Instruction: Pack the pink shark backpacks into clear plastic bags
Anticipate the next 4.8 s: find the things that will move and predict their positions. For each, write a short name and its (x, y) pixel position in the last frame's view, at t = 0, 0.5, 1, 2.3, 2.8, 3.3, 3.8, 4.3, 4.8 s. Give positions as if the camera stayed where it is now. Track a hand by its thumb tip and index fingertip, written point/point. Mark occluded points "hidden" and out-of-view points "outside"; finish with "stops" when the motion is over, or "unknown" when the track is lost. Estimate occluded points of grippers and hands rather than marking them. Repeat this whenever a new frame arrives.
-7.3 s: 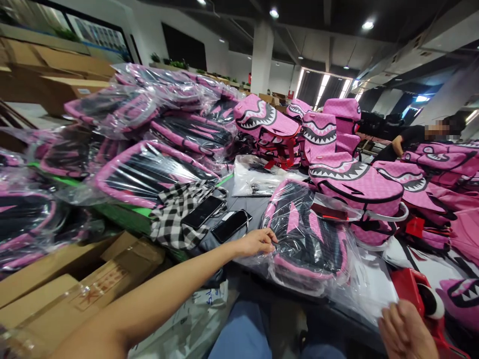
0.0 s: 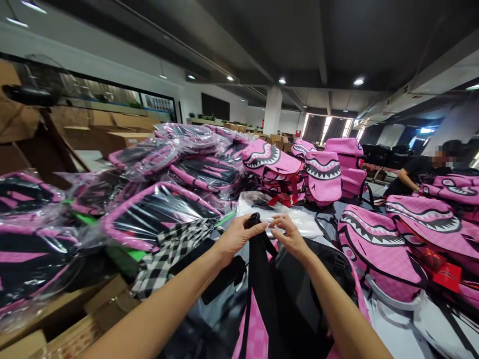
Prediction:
pink shark backpack with black straps: (299, 304) (299, 306) (303, 306) (318, 315) (311, 312) (305, 315) (304, 292) (303, 332) (302, 327)
left hand: (271, 223)/(266, 224) (284, 230)/(272, 232) (304, 250)/(296, 250) (354, 270)/(354, 261) (372, 303)/(378, 287) (301, 334)/(303, 335) (303, 242)/(300, 236) (292, 277)/(297, 269) (319, 272)/(308, 255)
right hand: (267, 232)/(265, 228) (273, 237)/(277, 235) (355, 312)/(354, 312) (408, 277)/(416, 291) (373, 264)/(373, 264) (329, 260)/(330, 249) (330, 270)/(331, 251) (332, 299)/(331, 282) (321, 263)/(323, 259)

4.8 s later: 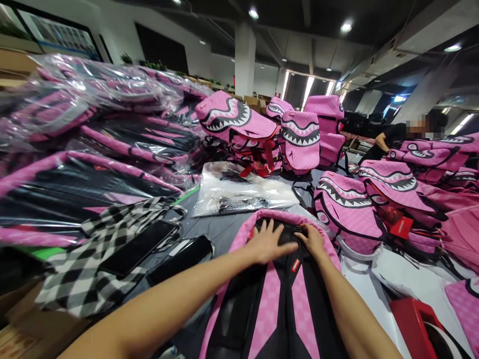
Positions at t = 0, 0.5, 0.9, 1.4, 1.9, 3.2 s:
pink shark backpack with black straps: (275, 291) (278, 275) (273, 270) (272, 282) (274, 288) (271, 269)
left hand: (292, 241)/(282, 225) (290, 253)/(278, 231) (285, 246)/(273, 224) (276, 241)/(278, 235) (278, 338)/(276, 336) (280, 279)/(273, 247)
right hand: (296, 230)/(298, 226) (312, 226)/(310, 216) (300, 218)/(301, 212) (277, 261)/(273, 246) (285, 254)/(280, 241) (278, 241)/(274, 228)

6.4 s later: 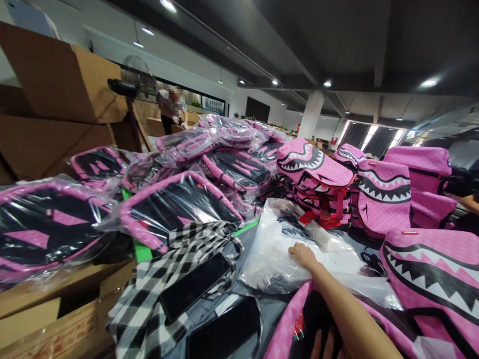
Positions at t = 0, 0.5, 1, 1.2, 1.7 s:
pink shark backpack with black straps: hidden hidden (331, 336) (339, 340) outside
clear plastic bag: (314, 254) (310, 256) (303, 238) (324, 211) (335, 267)
right hand: (284, 252)/(289, 254) (283, 287)/(291, 268) (324, 212)/(323, 222) (359, 172)/(362, 183) unknown

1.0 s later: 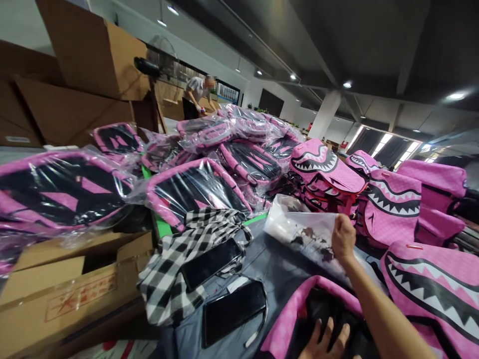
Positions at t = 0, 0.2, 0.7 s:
pink shark backpack with black straps: (326, 329) (333, 333) outside
clear plastic bag: (311, 237) (335, 215) (355, 265)
left hand: outside/(360, 346) outside/(362, 356) outside
right hand: (335, 216)/(332, 225) (377, 183)/(378, 194) outside

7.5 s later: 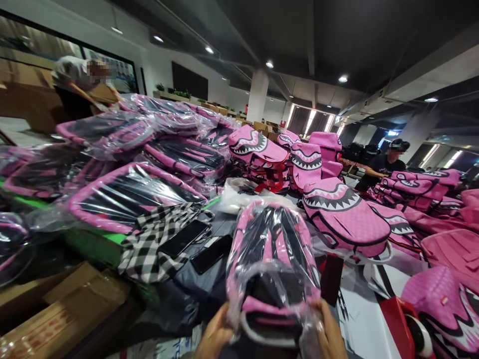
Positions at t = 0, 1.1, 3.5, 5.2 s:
pink shark backpack with black straps: (273, 269) (271, 259) (259, 255) (275, 250)
clear plastic bag: (273, 259) (265, 282) (262, 283) (273, 289)
left hand: (244, 312)/(242, 299) (304, 355)/(296, 349) (315, 274)/(315, 265) (175, 347)/(181, 328)
right hand: (311, 310)/(307, 296) outside outside/(341, 343) outside

